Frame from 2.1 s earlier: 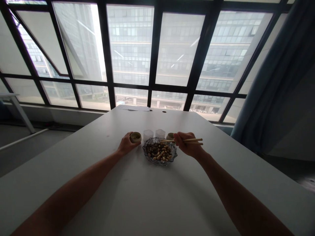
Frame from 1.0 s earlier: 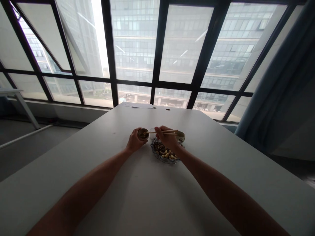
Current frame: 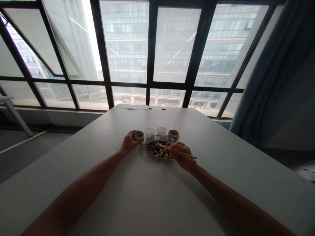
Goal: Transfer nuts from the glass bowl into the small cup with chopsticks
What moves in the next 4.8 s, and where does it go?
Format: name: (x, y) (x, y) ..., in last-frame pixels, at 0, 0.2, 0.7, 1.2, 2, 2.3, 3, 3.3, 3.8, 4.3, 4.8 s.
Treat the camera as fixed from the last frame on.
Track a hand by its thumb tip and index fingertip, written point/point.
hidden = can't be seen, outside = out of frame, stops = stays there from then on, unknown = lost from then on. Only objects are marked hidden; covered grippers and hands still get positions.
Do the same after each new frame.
pair of wooden chopsticks: (176, 151) (179, 152) (190, 144) (193, 144) (211, 138) (212, 138) (205, 140) (213, 140) (204, 140) (178, 152) (181, 151)
small green ceramic cup with dark lettering: (173, 136) (173, 136) (173, 136) (173, 136) (173, 136) (175, 135) (179, 133) (179, 136) (176, 137) stops
left hand: (143, 139)/(137, 131) (142, 139)/(137, 131) (142, 139)/(136, 131) (142, 139)/(136, 131) (177, 139)/(174, 127) (176, 140)/(174, 132) (180, 138)/(180, 125) (180, 141)/(178, 126) (167, 132)/(167, 129) (145, 142)/(145, 141) (144, 143)/(145, 142)
right hand: (169, 147)/(169, 152) (171, 146)/(171, 153) (189, 135)/(183, 141) (189, 137)/(187, 143) (211, 130)/(203, 136) (212, 130)/(204, 136) (200, 134)/(197, 140) (217, 130)/(204, 137) (206, 131)/(196, 140) (173, 146)/(170, 154) (178, 143)/(175, 150)

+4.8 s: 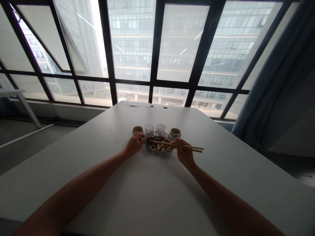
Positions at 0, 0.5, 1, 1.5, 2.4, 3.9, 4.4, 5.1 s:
pair of wooden chopsticks: (177, 146) (184, 142) (177, 153) (189, 141) (217, 135) (211, 137) (209, 137) (177, 146)
left hand: (144, 137)/(145, 137) (139, 137)/(137, 132) (139, 139)/(137, 136) (139, 137)/(135, 133) (179, 141)/(175, 130) (181, 140)/(177, 129) (170, 129)/(168, 124) (141, 133)/(134, 124)
right hand: (175, 138)/(172, 145) (185, 134)/(179, 141) (170, 148)/(170, 153) (189, 132)/(182, 138) (220, 127)/(210, 132) (214, 128)/(204, 134) (212, 129)/(201, 135) (173, 139)/(172, 148)

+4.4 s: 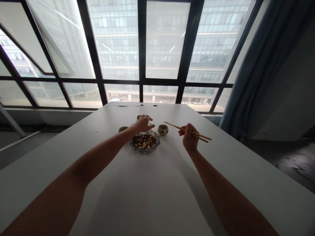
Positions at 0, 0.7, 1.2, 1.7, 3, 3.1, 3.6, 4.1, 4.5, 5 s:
pair of wooden chopsticks: (188, 131) (157, 142) (162, 139) (166, 137) (176, 132) (180, 130) (195, 129) (192, 130) (187, 130) (184, 133)
small green ceramic cup with dark lettering: (163, 130) (163, 130) (163, 130) (163, 130) (163, 130) (163, 130) (163, 130) (166, 124) (165, 127) (163, 129)
left hand: (155, 127)/(153, 122) (127, 133)/(120, 125) (128, 137)/(123, 126) (127, 138)/(124, 127) (129, 134)/(123, 125) (134, 133)/(129, 122) (166, 136)/(162, 125) (164, 131)/(167, 120) (165, 133)/(165, 122) (164, 134)/(161, 125)
right hand: (188, 123)/(181, 129) (153, 136)/(154, 144) (162, 131)/(159, 138) (167, 129)/(163, 136) (176, 123)/(172, 131) (181, 121)/(176, 129) (199, 120)/(190, 127) (194, 121)/(187, 128) (185, 122)/(181, 128) (181, 122)/(175, 133)

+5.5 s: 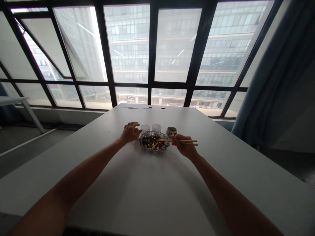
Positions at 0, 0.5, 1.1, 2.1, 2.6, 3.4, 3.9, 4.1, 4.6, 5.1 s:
pair of wooden chopsticks: (177, 141) (177, 140) (177, 140) (176, 140) (179, 138) (157, 128) (166, 139) (166, 138) (166, 139) (170, 137)
left hand: (141, 130)/(140, 125) (138, 136)/(131, 127) (137, 139)/(133, 128) (137, 139)/(133, 128) (137, 138)/(133, 128) stops
right hand: (171, 136)/(173, 145) (172, 134)/(173, 142) (171, 135)/(173, 143) (174, 134)/(173, 140) (176, 131)/(175, 138) (156, 120)/(154, 128) (160, 133)/(162, 142) (161, 133)/(164, 141) (160, 134)/(163, 143) (168, 129)/(167, 138)

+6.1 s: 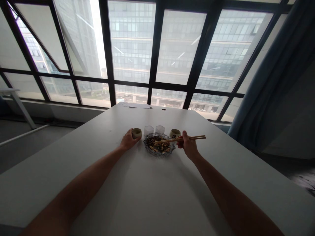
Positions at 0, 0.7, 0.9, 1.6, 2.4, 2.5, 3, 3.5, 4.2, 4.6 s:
pair of wooden chopsticks: (181, 139) (189, 140) (190, 140) (194, 137) (190, 137) (187, 137) (187, 141) (184, 138) (179, 134) (179, 135)
small translucent plastic cup: (160, 130) (160, 130) (160, 130) (160, 130) (169, 127) (169, 127) (162, 130) stops
left hand: (140, 137)/(133, 128) (152, 131)/(148, 123) (151, 130)/(150, 121) (160, 131)/(155, 121) (166, 132)/(171, 119) (166, 132)/(170, 119) (163, 132)/(161, 123) (149, 132)/(148, 127) (141, 136)/(141, 135) (141, 138)/(141, 135)
right hand: (183, 129)/(178, 138) (189, 131)/(182, 139) (191, 131)/(183, 139) (200, 129)/(188, 136) (188, 131)/(183, 135) (185, 132)/(181, 136) (183, 133)/(178, 141) (180, 131)/(177, 140) (170, 131)/(174, 141) (169, 134)/(173, 143)

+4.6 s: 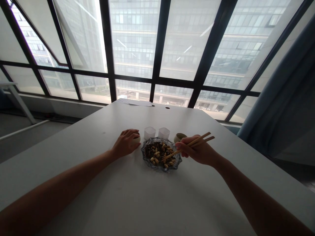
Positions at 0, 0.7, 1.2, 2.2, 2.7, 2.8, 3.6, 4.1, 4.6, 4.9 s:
pair of wooden chopsticks: (188, 146) (189, 148) (190, 146) (195, 133) (205, 132) (204, 134) (186, 139) (184, 143) (189, 141) (189, 144)
small translucent plastic cup: (150, 133) (150, 133) (150, 133) (150, 133) (153, 125) (154, 124) (160, 126) (160, 128) (149, 130) (149, 132)
left hand: (139, 143)/(140, 139) (139, 143)/(140, 138) (139, 143)/(140, 138) (150, 138)/(148, 128) (150, 131)/(153, 119) (150, 131)/(154, 118) (157, 133)/(156, 120) (157, 134)/(157, 122) (149, 131)/(148, 123) (148, 133)/(145, 126)
right hand: (175, 145)/(180, 155) (175, 146)/(181, 157) (176, 143)/(181, 154) (194, 120)/(191, 132) (204, 120)/(195, 129) (203, 124)/(193, 130) (180, 136)/(177, 138) (175, 138)/(173, 142) (179, 135)/(182, 146) (176, 139)/(182, 150)

